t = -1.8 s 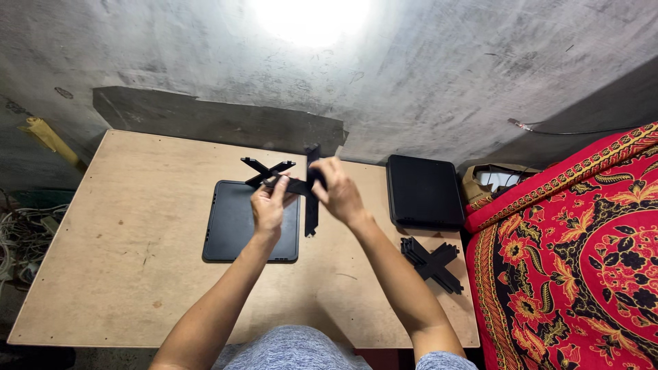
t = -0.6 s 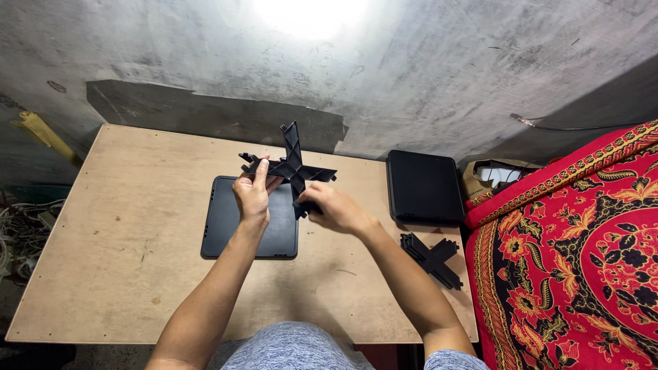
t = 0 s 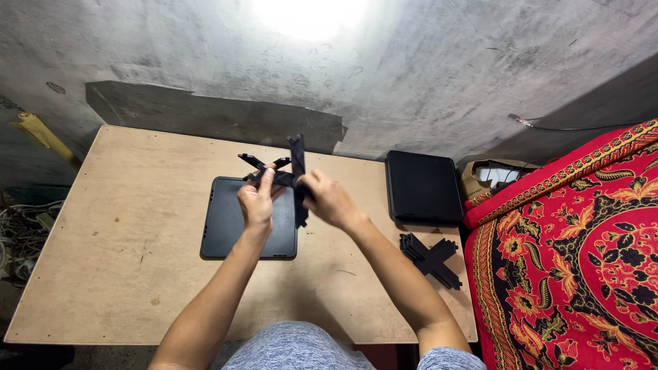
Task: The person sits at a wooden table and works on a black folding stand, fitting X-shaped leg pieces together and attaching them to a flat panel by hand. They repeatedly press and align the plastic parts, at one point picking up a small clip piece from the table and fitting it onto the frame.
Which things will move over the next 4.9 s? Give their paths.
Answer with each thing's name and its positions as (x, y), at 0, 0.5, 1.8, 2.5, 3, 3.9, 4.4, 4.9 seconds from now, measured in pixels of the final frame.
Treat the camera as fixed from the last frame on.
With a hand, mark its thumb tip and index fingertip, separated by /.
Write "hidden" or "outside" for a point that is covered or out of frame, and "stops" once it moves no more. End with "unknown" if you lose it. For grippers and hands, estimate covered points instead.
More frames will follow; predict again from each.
black X-shaped leg piece: (298, 181) (301, 181) (288, 171) (293, 174) (311, 187) (310, 212) (304, 222) (303, 230)
small black sponge-like piece: (303, 191) (320, 172) (302, 210) (304, 210) (326, 148) (358, 178) (347, 214) (358, 226)
left hand: (269, 170)/(274, 166) (270, 171)/(275, 164) (258, 163)/(262, 157) (262, 165)/(266, 158) (282, 175)/(287, 168) (281, 201)/(287, 198) (276, 211)/(280, 213) (281, 214)/(283, 218)
right hand: (305, 199)/(300, 183) (315, 176)/(312, 161) (307, 218)/(297, 205) (308, 218)/(298, 203) (320, 153)/(320, 135) (357, 184)/(358, 172) (345, 218)/(348, 206) (310, 222)/(301, 207)

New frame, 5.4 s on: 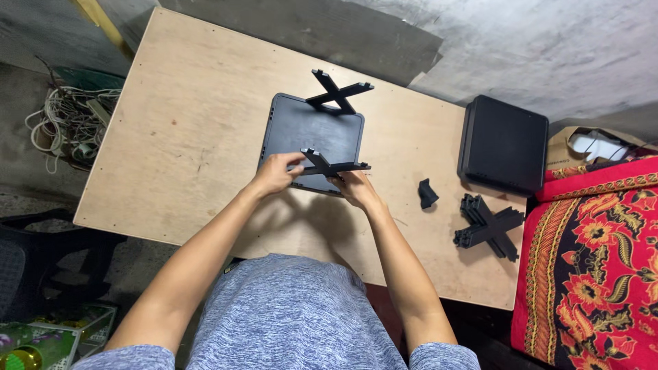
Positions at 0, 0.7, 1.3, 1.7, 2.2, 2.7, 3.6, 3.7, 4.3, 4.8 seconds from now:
black square plastic panel: (311, 142) (311, 142) (311, 142) (311, 142) (295, 144) (298, 149) (309, 103) (307, 101) (332, 124) (332, 124)
black X-shaped leg piece: (329, 170) (298, 165) (297, 177) (298, 179) (303, 178) (327, 143) (372, 64) (370, 66) (365, 100) (365, 100)
black X-shaped leg piece: (336, 95) (336, 95) (336, 95) (336, 95) (336, 95) (288, 87) (262, 71) (262, 70) (302, 91) (302, 91)
small black sponge-like piece: (427, 193) (427, 193) (427, 193) (427, 193) (427, 193) (427, 193) (427, 193) (427, 193) (427, 193) (378, 174)
left hand: (302, 167)/(304, 156) (287, 170)/(295, 164) (284, 200)/(287, 171) (280, 208)/(285, 172) (294, 180)/(295, 174) (305, 141)/(300, 131) (268, 82)/(266, 84) (268, 80)/(266, 85) (288, 128)/(259, 111) (379, 181)/(368, 157)
right hand: (330, 180)/(333, 175) (316, 178)/(319, 176) (314, 208)/(320, 180) (314, 211)/(321, 181) (302, 175)/(321, 163) (336, 140)/(364, 112) (360, 107)/(374, 83) (357, 107)/(371, 83) (346, 145)/(366, 128) (404, 171)/(409, 159)

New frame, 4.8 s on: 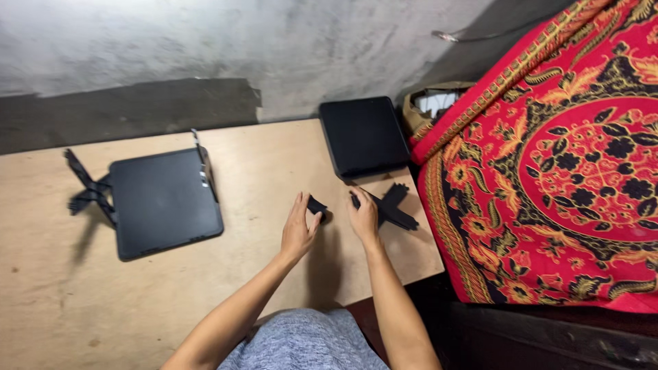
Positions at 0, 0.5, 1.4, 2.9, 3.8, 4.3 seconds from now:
small black sponge-like piece: (317, 208) (308, 207) (383, 220) (323, 192) (357, 162) (328, 174)
black X-shaped leg piece: (387, 208) (381, 214) (348, 206) (338, 177) (331, 178) (331, 174)
left hand: (320, 214)/(305, 192) (329, 215)/(316, 196) (331, 220)/(334, 220) (307, 190)/(320, 190) (300, 189)/(314, 189) (303, 185)/(316, 184)
right hand: (348, 199)/(351, 186) (358, 204)/(364, 188) (386, 189)/(384, 180) (331, 200)/(325, 192) (359, 171)/(351, 164) (337, 189)/(326, 174)

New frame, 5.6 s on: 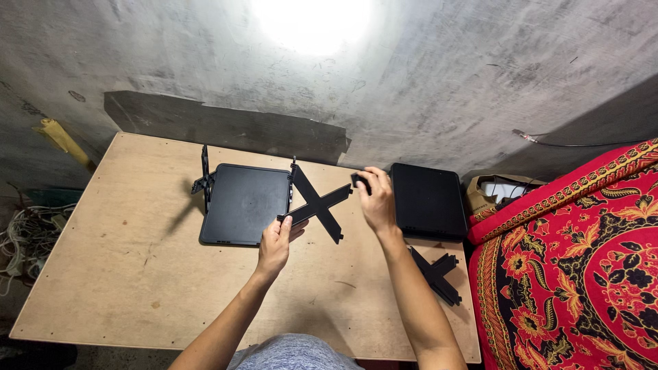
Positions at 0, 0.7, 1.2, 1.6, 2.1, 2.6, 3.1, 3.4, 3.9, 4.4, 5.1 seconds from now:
small black sponge-like piece: (361, 182) (367, 183) (337, 194) (341, 186) (363, 187) (319, 203) (344, 180) (331, 198) (314, 201) (364, 177) (368, 178)
right hand: (358, 184)/(359, 175) (368, 184)/(369, 173) (339, 203)/(333, 189) (341, 190)/(342, 175) (366, 187)/(364, 178) (320, 214)/(315, 202) (347, 188)/(349, 175) (332, 202)/(332, 190) (322, 209)/(315, 199) (364, 181)/(365, 170) (367, 178)/(370, 171)

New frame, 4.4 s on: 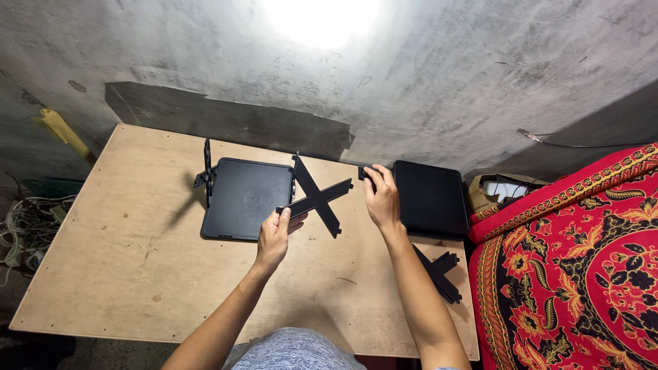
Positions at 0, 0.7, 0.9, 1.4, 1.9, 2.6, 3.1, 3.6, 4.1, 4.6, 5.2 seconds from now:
small black sponge-like piece: (365, 175) (369, 175) (321, 191) (369, 177) (339, 191) (324, 200) (346, 184) (361, 188) (318, 199) (347, 169) (367, 168)
right hand: (365, 178)/(367, 168) (369, 175)/(371, 169) (328, 203)/(323, 190) (370, 179)/(370, 171) (336, 196)/(339, 190) (326, 204)/(320, 196) (339, 190)/(344, 182) (357, 183)/(360, 180) (319, 207)/(315, 198) (347, 186)/(346, 167) (369, 175)/(367, 162)

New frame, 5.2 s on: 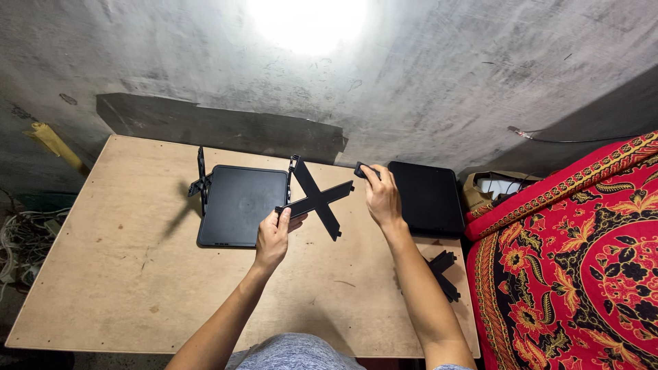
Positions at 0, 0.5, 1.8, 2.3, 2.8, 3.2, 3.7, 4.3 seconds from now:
small black sponge-like piece: (363, 171) (348, 186) (309, 206) (369, 175) (345, 184) (345, 178) (365, 186) (327, 193)
right hand: (366, 178)/(363, 164) (356, 192)/(342, 185) (309, 216)/(310, 210) (368, 177)/(371, 166) (345, 195)/(343, 182) (340, 192)/(342, 179) (365, 187)/(364, 177) (330, 206)/(325, 191)

